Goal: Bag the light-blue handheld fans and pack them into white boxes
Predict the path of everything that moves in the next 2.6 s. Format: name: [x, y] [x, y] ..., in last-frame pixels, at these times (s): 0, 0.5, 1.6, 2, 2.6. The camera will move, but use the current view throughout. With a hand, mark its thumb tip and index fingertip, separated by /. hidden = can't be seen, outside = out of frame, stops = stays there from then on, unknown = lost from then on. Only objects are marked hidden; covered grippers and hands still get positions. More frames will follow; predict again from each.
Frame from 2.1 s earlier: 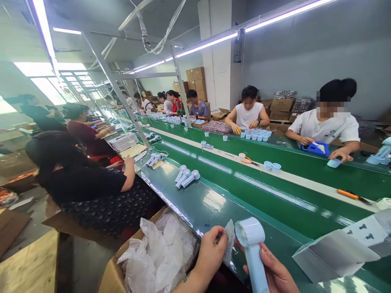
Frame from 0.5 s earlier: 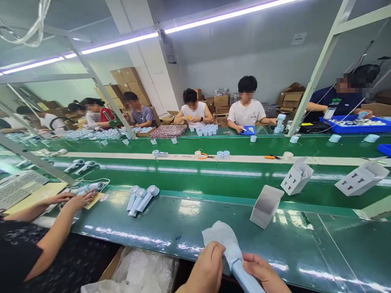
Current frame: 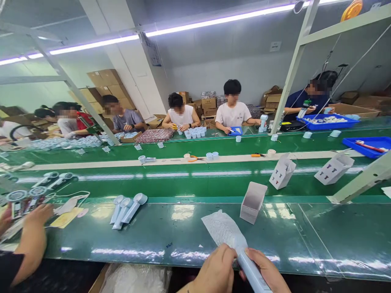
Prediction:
light-blue handheld fan: [249, 266] [245, 265] [261, 195] [254, 195] [251, 196]
clear bubble-wrap bag: [225, 232] [245, 263] [262, 194] [254, 194] [250, 195]
left hand: [223, 268]/[235, 261] [224, 259]/[230, 246] [251, 194]/[253, 190] [253, 192]/[254, 189] [249, 196]/[250, 194]
right hand: [244, 248]/[243, 256] [258, 257]/[263, 255] [260, 199]/[251, 196] [254, 211]/[253, 198] [247, 207]/[250, 193]

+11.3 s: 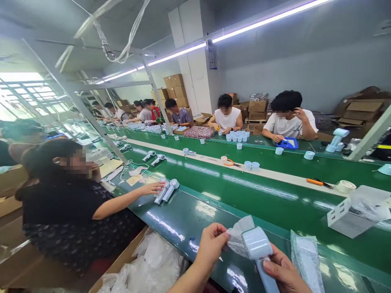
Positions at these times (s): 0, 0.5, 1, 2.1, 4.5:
light-blue handheld fan: hidden [256, 278] [264, 279] [267, 283] hidden
clear bubble-wrap bag: [240, 234] [236, 225] [231, 231] [256, 234] hidden
left hand: [233, 239]/[230, 240] [250, 257]/[251, 264] [226, 247]/[231, 251] [238, 244]/[241, 244] [164, 267]/[163, 254]

